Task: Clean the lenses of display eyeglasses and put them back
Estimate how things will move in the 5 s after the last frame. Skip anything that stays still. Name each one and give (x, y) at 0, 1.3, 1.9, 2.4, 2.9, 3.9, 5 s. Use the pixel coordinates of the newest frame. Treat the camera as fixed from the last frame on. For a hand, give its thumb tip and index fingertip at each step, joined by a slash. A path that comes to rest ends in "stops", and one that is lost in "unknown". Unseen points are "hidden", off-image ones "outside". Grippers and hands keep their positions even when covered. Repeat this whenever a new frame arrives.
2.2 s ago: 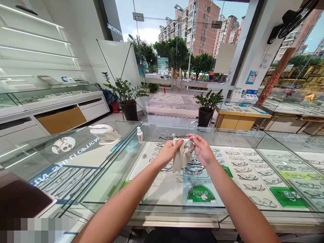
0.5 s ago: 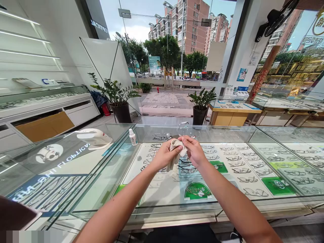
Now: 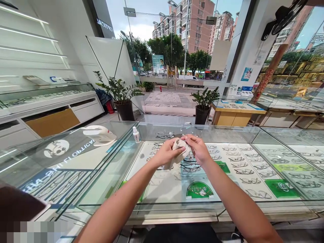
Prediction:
white cleaning cloth: (177, 151) (127, 156) (114, 165) stops
thin eyeglasses with teal tips: (183, 140) (189, 132) (183, 138) (182, 142) (182, 119) (186, 104) (189, 105)
left hand: (186, 149)/(182, 149) (142, 140)/(137, 145) (179, 143)/(173, 123) (182, 148)/(181, 134) (180, 128)/(176, 113) (179, 110)/(175, 96) (185, 112)/(179, 99)
right hand: (186, 138)/(183, 140) (194, 133)/(191, 135) (191, 135)/(191, 141) (188, 140)/(189, 147) (194, 128)/(194, 117) (199, 111)/(202, 97) (204, 110)/(203, 99)

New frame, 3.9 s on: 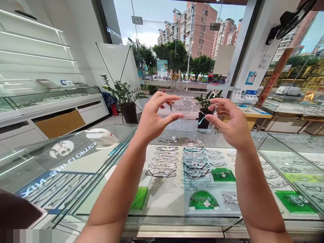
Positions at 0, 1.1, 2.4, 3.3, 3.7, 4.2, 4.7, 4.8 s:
thin eyeglasses with teal tips: (192, 108) (196, 109) (194, 108) (196, 107) (192, 120) (184, 138) stops
left hand: (186, 115)/(181, 100) (192, 117)/(185, 103) (185, 116)/(182, 102) (189, 117)/(184, 99) (185, 128)/(179, 112) (175, 142)/(172, 131) stops
right hand: (207, 116)/(210, 101) (212, 115)/(211, 103) (210, 116)/(211, 104) (212, 115)/(213, 102) (206, 128)/(207, 112) (199, 139)/(198, 130) (199, 137)/(195, 132) (199, 137)/(195, 133)

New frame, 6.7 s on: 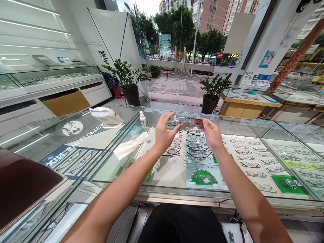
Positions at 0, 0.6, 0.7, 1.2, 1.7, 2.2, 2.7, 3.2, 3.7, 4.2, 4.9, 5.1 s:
thin eyeglasses with teal tips: (186, 122) (186, 122) (186, 120) (188, 122) (187, 123) (188, 122) (187, 123) (187, 122) (188, 121) (187, 118) (202, 69) (203, 70)
left hand: (182, 125)/(177, 113) (182, 125)/(173, 112) (181, 125)/(172, 112) (182, 126)/(171, 112) (184, 126)/(174, 114) (183, 124)/(175, 113) (183, 126)/(174, 113) (183, 125)/(175, 112) (181, 123)/(174, 112) (183, 119)/(174, 105) (191, 78)/(180, 52) (192, 78)/(181, 51)
right hand: (204, 120)/(197, 119) (205, 119)/(197, 120) (204, 120)/(196, 121) (209, 120)/(199, 120) (205, 119)/(201, 120) (207, 118)/(203, 120) (205, 119)/(201, 119) (206, 120)/(202, 120) (206, 120)/(201, 121) (208, 113)/(202, 113) (243, 63)/(228, 61) (244, 65)/(229, 62)

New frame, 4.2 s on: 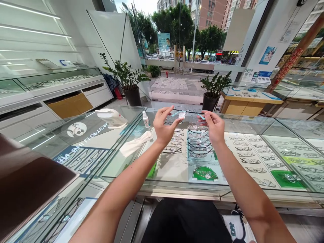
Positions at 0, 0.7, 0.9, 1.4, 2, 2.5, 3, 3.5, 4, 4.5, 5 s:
thin eyeglasses with teal tips: (187, 116) (199, 72) (201, 73) (196, 86) (192, 124) (187, 119) (185, 119) (182, 115) (177, 120) stops
left hand: (184, 117)/(175, 105) (190, 79)/(179, 56) (191, 79)/(180, 56) (194, 100)/(187, 78) (188, 128)/(188, 111) (190, 126)/(187, 129) (188, 124)/(187, 127) (180, 116)/(178, 118) (172, 121)/(173, 121) stops
right hand: (207, 112)/(202, 111) (236, 66)/(223, 63) (237, 67)/(224, 64) (215, 92)/(215, 87) (196, 125)/(195, 127) (190, 123)/(189, 124) (188, 125)/(185, 125) (204, 118)/(200, 122) stops

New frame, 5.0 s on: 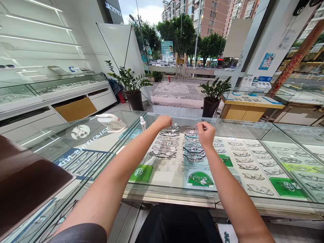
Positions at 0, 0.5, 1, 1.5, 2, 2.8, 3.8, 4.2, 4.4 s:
black-framed eyeglasses: (170, 130) (172, 128) (181, 120) (181, 128) (180, 129) (178, 129) (178, 128) stops
left hand: (169, 127)/(170, 126) (169, 125)/(170, 125) (181, 121)/(178, 123) (182, 130)/(180, 130) (182, 130)/(180, 130) (181, 129)/(178, 129) (180, 129)/(178, 129) (179, 129)/(176, 130) (178, 130)/(175, 130)
right hand: (199, 123)/(196, 128) (198, 124)/(195, 128) (196, 124)/(193, 129) (189, 128)/(187, 131) (189, 127)/(188, 132) (183, 131)/(183, 131) (184, 130)/(185, 131) (188, 127)/(190, 130) (194, 123)/(194, 126)

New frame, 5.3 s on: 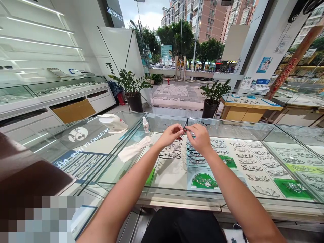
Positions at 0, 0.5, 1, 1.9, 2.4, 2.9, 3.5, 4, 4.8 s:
black-framed eyeglasses: (185, 128) (178, 123) (173, 120) (190, 124) (192, 121) (189, 124) (180, 129) (187, 125) (189, 124)
small white spray bottle: (146, 124) (146, 124) (146, 124) (146, 124) (146, 126) (168, 127) (173, 131) (173, 130) (151, 119)
left hand: (185, 131)/(181, 132) (180, 124)/(176, 126) (176, 121)/(173, 123) (166, 121)/(163, 116) (151, 125)/(147, 123) (162, 113)/(170, 128) (176, 122)/(177, 131) (179, 127)/(176, 133) (154, 121)/(154, 119)
right hand: (188, 132)/(184, 128) (192, 129)/(191, 130) (192, 130)/(192, 134) (186, 131)/(184, 127) (190, 128)/(187, 125) (188, 128)/(183, 126) (181, 135)/(176, 136) (186, 130)/(181, 130) (190, 127)/(185, 126)

